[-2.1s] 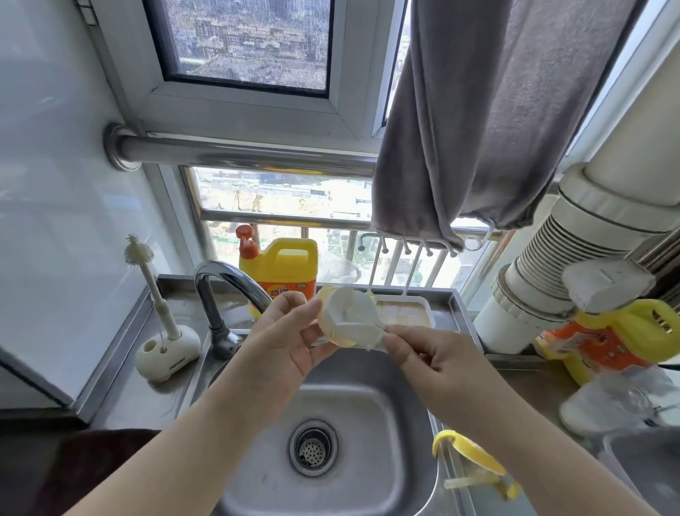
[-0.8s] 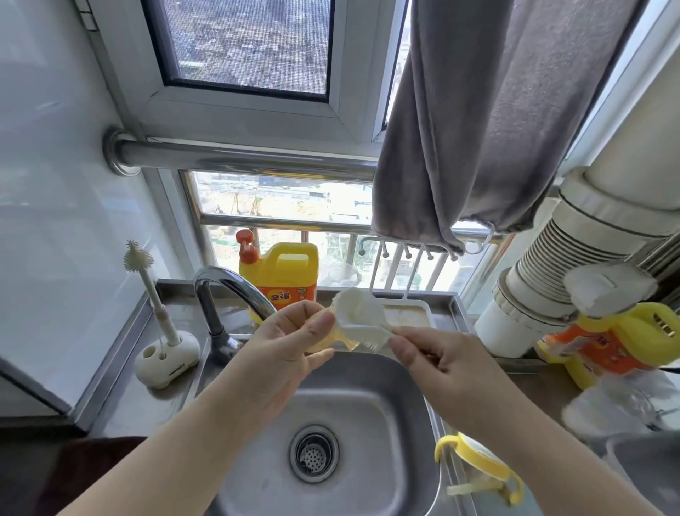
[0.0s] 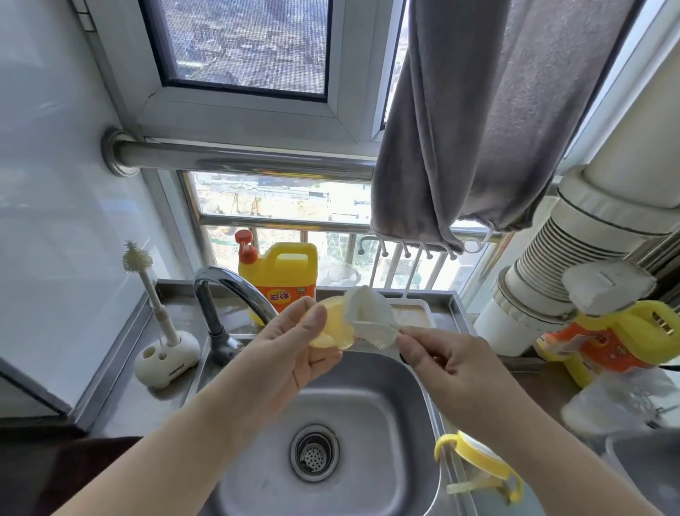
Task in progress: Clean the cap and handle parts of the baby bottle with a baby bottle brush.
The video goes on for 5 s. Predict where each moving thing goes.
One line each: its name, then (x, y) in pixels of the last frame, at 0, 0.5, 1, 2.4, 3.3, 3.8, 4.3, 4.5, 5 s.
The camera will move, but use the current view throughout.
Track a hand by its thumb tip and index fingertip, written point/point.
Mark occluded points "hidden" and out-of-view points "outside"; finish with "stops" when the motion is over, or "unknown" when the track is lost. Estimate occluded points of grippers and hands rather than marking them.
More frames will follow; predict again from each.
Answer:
yellow silicone bottle nipple: (333, 323) (333, 327) (338, 335) (340, 388) (389, 398) (393, 399) (428, 431) (425, 432) (414, 423)
long white bottle brush: (399, 334) (403, 337) (415, 347) (474, 412) (420, 415) (452, 425) (557, 513) (528, 508) (525, 504)
left hand: (328, 316)/(339, 319) (337, 331)/(339, 318) (340, 340)/(345, 321) (347, 394)/(371, 372) (384, 405)/(404, 373) (386, 395)/(405, 380) (421, 423)/(437, 415) (420, 424)/(431, 416) (405, 419)/(417, 407)
right hand: (403, 343)/(376, 336) (401, 342)/(380, 339) (413, 354)/(395, 337) (392, 417)/(396, 394) (411, 403)/(418, 433) (447, 423)/(443, 445) (547, 477)/(543, 484) (524, 475)/(522, 482) (530, 449)/(535, 453)

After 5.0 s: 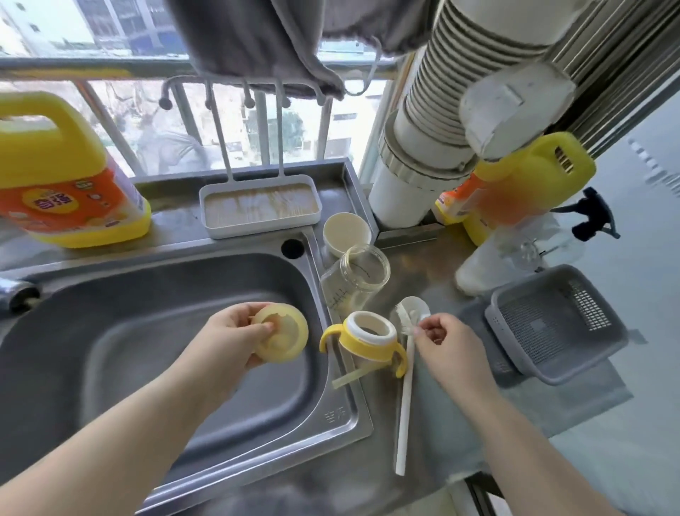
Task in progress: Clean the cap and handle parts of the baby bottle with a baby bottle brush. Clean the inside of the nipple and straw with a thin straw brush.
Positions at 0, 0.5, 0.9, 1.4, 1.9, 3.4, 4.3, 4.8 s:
yellow silicone bottle nipple: (280, 332) (31, 385) outside outside outside outside outside outside
thin white straw brush: outside outside outside outside outside (102, 213) outside outside
left hand: (270, 329)/(282, 313) (15, 390)/(18, 362) outside outside outside outside outside outside
right hand: (414, 325)/(419, 328) (102, 328)/(98, 324) outside outside outside (116, 222)/(95, 227) outside outside

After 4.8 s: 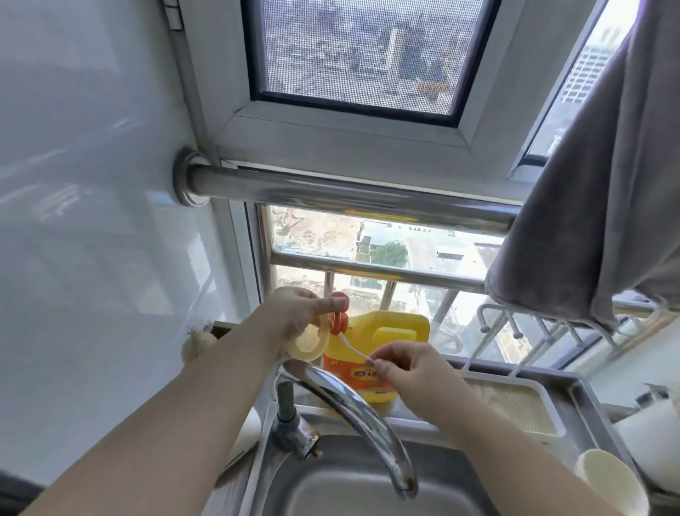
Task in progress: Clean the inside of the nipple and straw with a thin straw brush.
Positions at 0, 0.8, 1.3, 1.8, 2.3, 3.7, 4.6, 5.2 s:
yellow silicone bottle nipple: (308, 337) (313, 340) (308, 345) (307, 346) (321, 314) outside outside outside
thin white straw brush: (368, 359) (369, 355) (358, 347) (359, 349) (413, 362) outside outside outside
left hand: (367, 302)/(332, 313) (346, 300)/(351, 293) (348, 301)/(351, 295) (345, 303)/(348, 296) (359, 268)/(344, 257) outside outside outside
right hand: (373, 359)/(362, 367) (367, 355)/(363, 361) (354, 345)/(348, 352) (356, 345)/(350, 353) (410, 358)/(403, 367) outside outside outside

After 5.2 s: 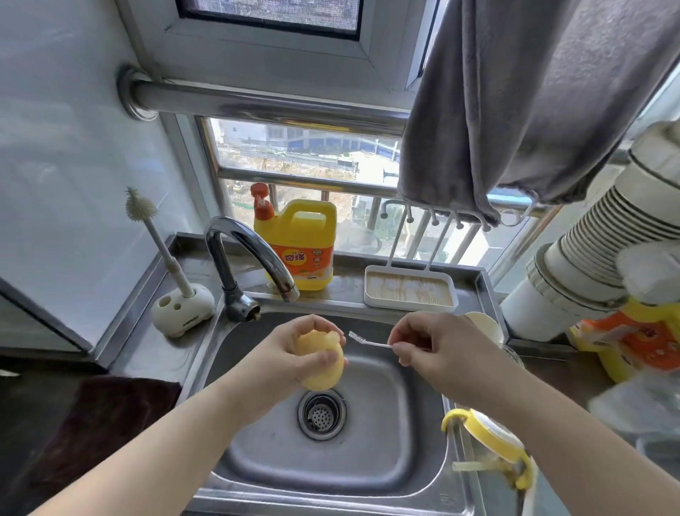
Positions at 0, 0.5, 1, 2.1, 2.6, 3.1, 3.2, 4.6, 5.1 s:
yellow silicone bottle nipple: (320, 359) (323, 358) (325, 375) (327, 362) (325, 360) (320, 358) (318, 355) (329, 365) (325, 359)
thin white straw brush: (387, 346) (374, 359) (355, 359) (369, 336) (379, 334) (396, 329) (399, 339) (362, 351) (363, 343)
left hand: (343, 360)/(342, 341) (339, 359)/(343, 352) (340, 361)/(350, 362) (341, 347)/(349, 353) (348, 349)/(346, 346) (337, 349)/(331, 342) (333, 347)/(331, 337) (352, 357)/(348, 353) (347, 350)/(346, 346)
right hand: (390, 344)/(390, 352) (378, 348)/(372, 359) (359, 346)/(357, 352) (373, 327)/(368, 332) (384, 333)/(382, 341) (401, 332)/(396, 337) (409, 339)/(404, 344) (378, 349)/(375, 359) (381, 336)/(374, 345)

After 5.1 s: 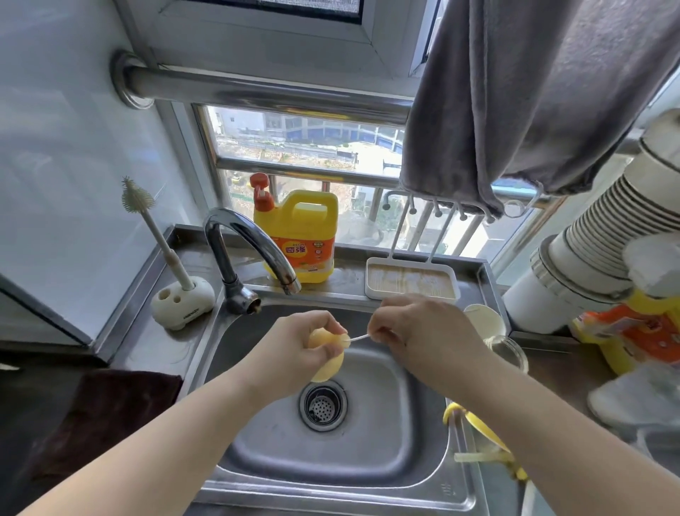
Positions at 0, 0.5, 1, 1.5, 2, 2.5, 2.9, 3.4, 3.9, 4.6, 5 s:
yellow silicone bottle nipple: (327, 352) (330, 345) (330, 341) (338, 347) (335, 348) (334, 344) (335, 342) (336, 337) (339, 336) (342, 342) (334, 342)
thin white straw brush: (367, 336) (374, 331) (392, 330) (384, 324) (378, 327) (376, 327) (382, 320) (382, 323) (387, 319) (389, 323) (395, 321)
left hand: (350, 344)/(348, 340) (347, 337)/(349, 332) (346, 338)/(350, 329) (356, 335)/(360, 335) (352, 341)/(355, 335) (352, 337)/(354, 330) (353, 333)/(355, 325) (355, 331)/(358, 324) (358, 330)/(362, 321) (360, 335)/(365, 328) (351, 338)/(358, 329)
right hand: (384, 329)/(377, 338) (388, 321)/(384, 329) (398, 325)/(391, 329) (390, 317)/(381, 323) (389, 319)/(382, 327) (381, 321)/(377, 327) (384, 311)/(377, 319) (385, 308)/(383, 322) (388, 308)/(388, 325) (386, 304)/(386, 304) (392, 305)/(393, 308)

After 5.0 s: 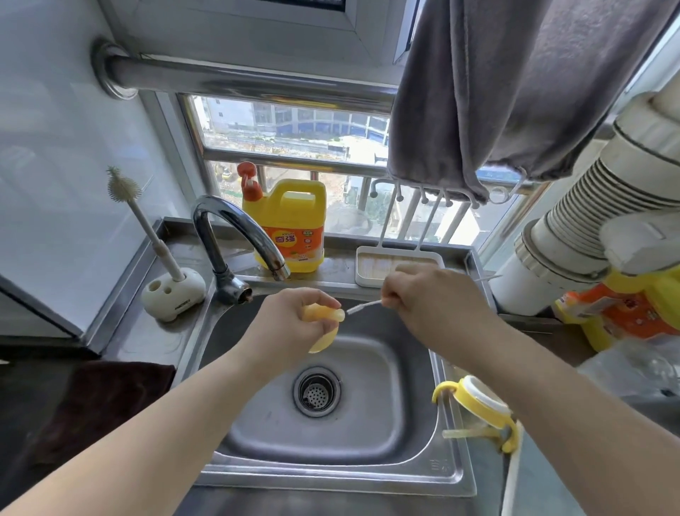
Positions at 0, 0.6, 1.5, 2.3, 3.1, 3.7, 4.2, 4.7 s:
yellow silicone bottle nipple: (323, 323) (330, 327) (332, 312) (336, 327) (338, 319) (341, 316) (337, 316) (344, 314)
thin white straw brush: (381, 301) (381, 302) (382, 308) (386, 316) (383, 310) (383, 305) stops
left hand: (339, 320)/(345, 310) (351, 316)/(349, 306) (342, 314)/(354, 284) (356, 335)/(345, 328) (355, 332)/(355, 324) (358, 331)/(338, 327) (357, 336)/(351, 321) (357, 332)/(332, 329)
right hand: (377, 286)/(379, 289) (385, 292)/(390, 304) (383, 301)/(382, 310) (381, 309)/(386, 316) (368, 311)/(377, 318) (366, 307)/(375, 314) (372, 304)/(381, 311) (375, 304)/(383, 312)

